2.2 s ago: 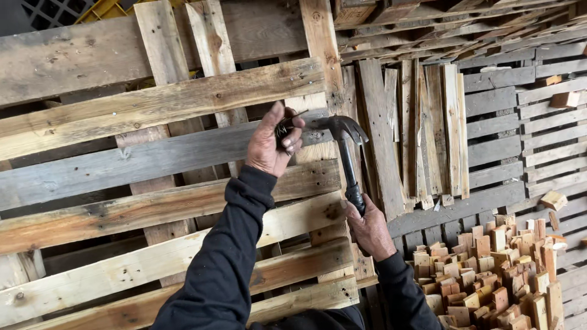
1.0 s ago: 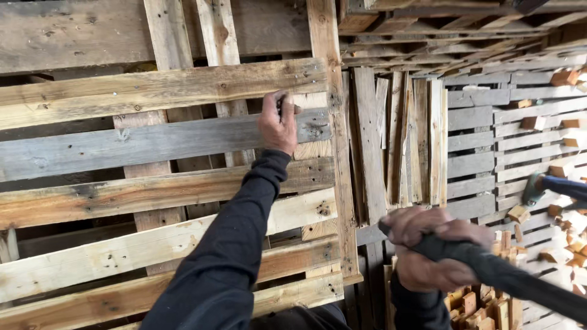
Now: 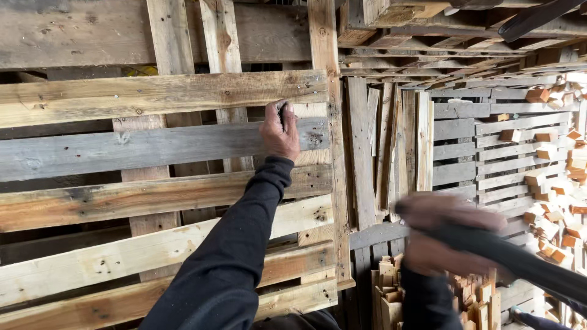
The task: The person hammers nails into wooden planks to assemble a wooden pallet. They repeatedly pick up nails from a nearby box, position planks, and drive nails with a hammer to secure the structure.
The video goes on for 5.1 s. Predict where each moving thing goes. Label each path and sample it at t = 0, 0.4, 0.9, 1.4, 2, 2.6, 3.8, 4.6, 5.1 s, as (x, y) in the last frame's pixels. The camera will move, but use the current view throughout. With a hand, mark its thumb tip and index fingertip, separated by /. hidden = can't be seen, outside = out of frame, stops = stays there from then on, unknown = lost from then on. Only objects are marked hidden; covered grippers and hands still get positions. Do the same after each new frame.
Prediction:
claw hammer: (518, 261) (388, 189) (340, 198) (337, 218) (333, 235) (337, 225) (313, 238) (316, 233) (433, 277)
bunch of nails: (282, 112) (291, 115) (292, 161) (289, 179) (302, 173) (305, 174) hidden hidden hidden
left hand: (288, 105)/(286, 106) (282, 102)/(290, 103) (286, 145)/(291, 138) (287, 158)/(288, 164) (318, 170)/(314, 168) (319, 176)/(315, 172) (305, 204)/(291, 163) (303, 206)/(289, 165) (307, 200)/(298, 156)
right hand: (456, 227)/(435, 208) (368, 225)/(366, 223) (339, 239)/(338, 247) (333, 256)/(328, 259) (318, 273)/(323, 275) (328, 259)/(329, 263) (306, 276)/(306, 281) (311, 268)/(313, 270) (376, 307)/(365, 296)

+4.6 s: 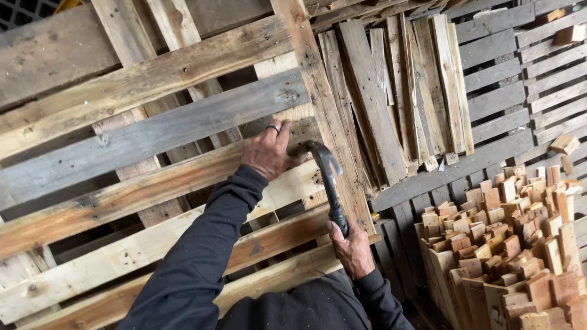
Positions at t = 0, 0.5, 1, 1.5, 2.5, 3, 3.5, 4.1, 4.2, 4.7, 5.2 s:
claw hammer: (329, 188) (450, 200) (487, 231) (422, 185) (390, 156) (339, 170) (348, 173) (344, 183) (356, 182) (422, 182) (446, 216)
bunch of nails: hidden hidden hidden (278, 120) (266, 122) (286, 157) (277, 165) (296, 132) (303, 132) (296, 130) (279, 117)
left hand: (306, 162)/(284, 123) (312, 156)/(291, 111) (313, 155)/(291, 111) (281, 119)/(277, 111) (258, 105)/(262, 110) (280, 136)/(283, 136) (278, 143)/(282, 146) (314, 132)/(308, 130) (315, 133)/(311, 127) (309, 123)/(306, 109) (282, 105)/(281, 103)
right hand: (330, 223)/(334, 225) (388, 245)/(377, 236) (410, 264)/(388, 232) (358, 194)/(361, 186) (367, 200)/(362, 194) (338, 208)/(336, 206) (341, 210)/(343, 209) (336, 218)/(337, 224) (346, 229)/(346, 230) (391, 245)/(379, 230) (407, 218)/(410, 211)

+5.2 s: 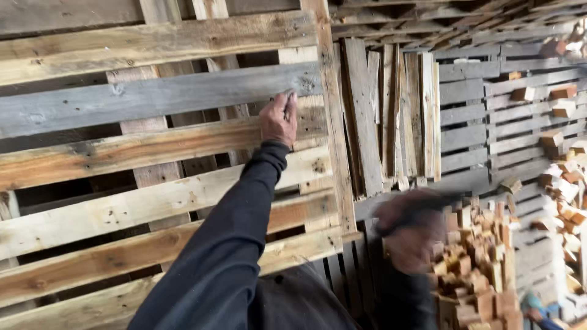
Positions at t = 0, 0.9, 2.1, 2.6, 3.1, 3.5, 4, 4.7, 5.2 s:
claw hammer: (427, 209) (374, 148) (340, 166) (340, 131) (347, 130) (351, 133) (367, 247) (335, 220) (338, 236)
bunch of nails: (288, 106) (284, 98) (279, 108) (253, 138) (227, 168) (205, 193) (266, 220) (295, 213) (288, 190)
left hand: (293, 96)/(292, 94) (288, 90)/(284, 80) (296, 105)/(285, 112) (217, 209)/(195, 170) (219, 204)/(199, 166) (226, 189)/(215, 179) (269, 207)/(277, 203) (296, 196)/(298, 195) (291, 175)/(291, 183)
right hand: (394, 207)/(396, 203) (368, 193)/(362, 205) (341, 198)/(339, 205) (324, 171)/(335, 170) (325, 172)/(333, 172) (329, 174)/(339, 173) (343, 284)/(348, 284) (324, 264)/(327, 261) (311, 275)/(313, 272)

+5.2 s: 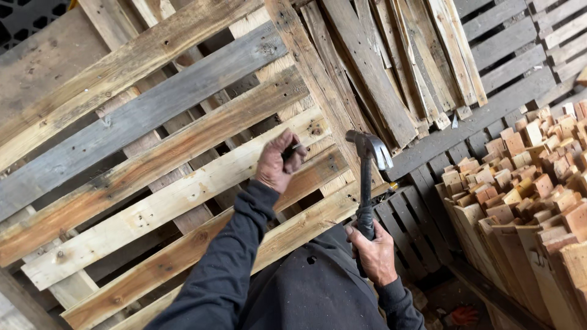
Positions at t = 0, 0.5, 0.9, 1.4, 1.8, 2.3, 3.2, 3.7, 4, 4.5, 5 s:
claw hammer: (366, 183) (341, 175) (341, 180) (391, 153) (434, 205) (448, 138) (330, 165) (339, 160) (353, 173) (347, 173) (349, 170)
bunch of nails: (292, 151) (299, 114) (303, 126) (304, 121) (286, 107) (282, 107) (270, 112) (283, 104) (281, 106) (303, 124) (311, 134)
left hand: (288, 135)/(293, 143) (314, 111)/(312, 110) (313, 122)/(314, 114) (312, 113)/(316, 104) (289, 97)/(292, 89) (284, 96)/(288, 93) (275, 106)/(277, 94) (289, 97)/(285, 84) (288, 97)/(287, 87) (319, 122)/(317, 114) (325, 130)/(325, 124)
right hand: (348, 230)/(352, 227) (333, 218)/(336, 214) (334, 220)/(334, 219) (367, 205)/(359, 204) (432, 207)/(411, 203) (420, 182)/(401, 177) (334, 204)/(336, 212) (338, 201)/(336, 207) (341, 204)/(347, 192) (341, 207)/(341, 210) (347, 211)/(350, 214)

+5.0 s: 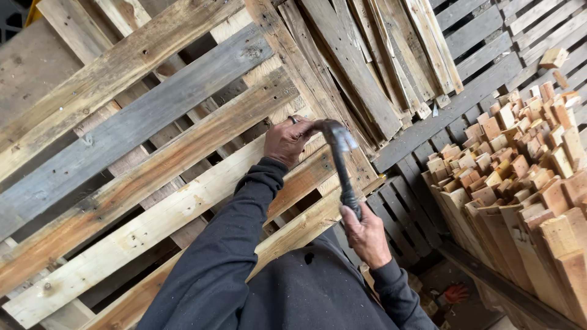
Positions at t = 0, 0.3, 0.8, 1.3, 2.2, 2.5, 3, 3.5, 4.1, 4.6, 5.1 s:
claw hammer: (342, 170) (505, 258) (537, 290) (536, 222) (374, 152) (275, 115) (269, 116) stops
bunch of nails: (301, 136) (282, 119) (277, 110) (275, 113) (270, 111) hidden hidden hidden (287, 194) (286, 188) (290, 176)
reddish-orange knotted plank: (170, 280) (170, 280) (170, 280) (170, 280) (170, 280) (185, 276) (201, 263) (204, 255) (198, 257) stops
left hand: (315, 131)/(314, 124) (287, 109)/(289, 103) (279, 104)/(280, 101) (278, 105)/(279, 104) (278, 103)/(279, 107) (281, 211)/(260, 185) (283, 222)/(259, 190) (281, 215)/(256, 185) (264, 177)/(278, 171) (269, 168)/(277, 162) (270, 164)/(282, 159)
right hand: (345, 210)/(346, 213) (433, 254)/(413, 227) (556, 263)/(525, 240) outside (370, 195)/(369, 203) (319, 146)/(345, 140) (345, 162)/(347, 151) (345, 159)/(343, 153) (308, 203)/(307, 196) (296, 191)/(296, 187) (296, 186)/(297, 187)

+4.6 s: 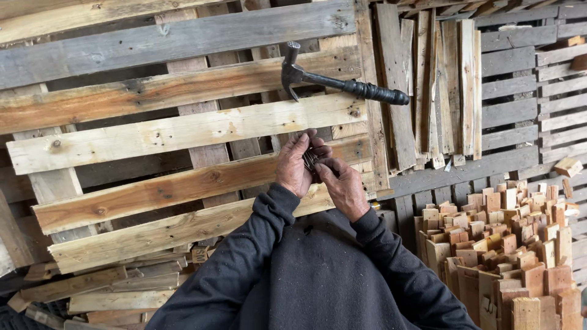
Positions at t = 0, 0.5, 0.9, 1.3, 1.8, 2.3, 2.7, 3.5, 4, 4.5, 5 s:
claw hammer: (332, 83) (332, 83) (332, 83) (332, 83) (327, 80) (388, 73) (381, 212) (375, 209) (369, 200) (366, 204) (362, 205)
bunch of nails: (311, 160) (318, 152) (317, 152) (332, 157) (336, 138) (333, 147) (344, 148) (348, 160) (339, 136) (348, 137) (340, 138)
left hand: (304, 136)/(313, 134) (308, 131)/(320, 132) (300, 129)/(310, 135) (341, 164)/(341, 158) (345, 139)/(342, 133) (344, 144)/(341, 139) (355, 149)/(355, 144) (357, 164)/(361, 158) (345, 138)/(347, 133) (352, 139)/(354, 132) (345, 138)/(345, 137)
right hand: (319, 167)/(318, 165) (318, 164)/(318, 166) (332, 162)/(334, 162) (345, 159)/(349, 156) (349, 103)/(359, 78) (382, 126)/(387, 125) (350, 238)/(345, 243) (353, 236)/(344, 242) (356, 227)/(347, 238) stops

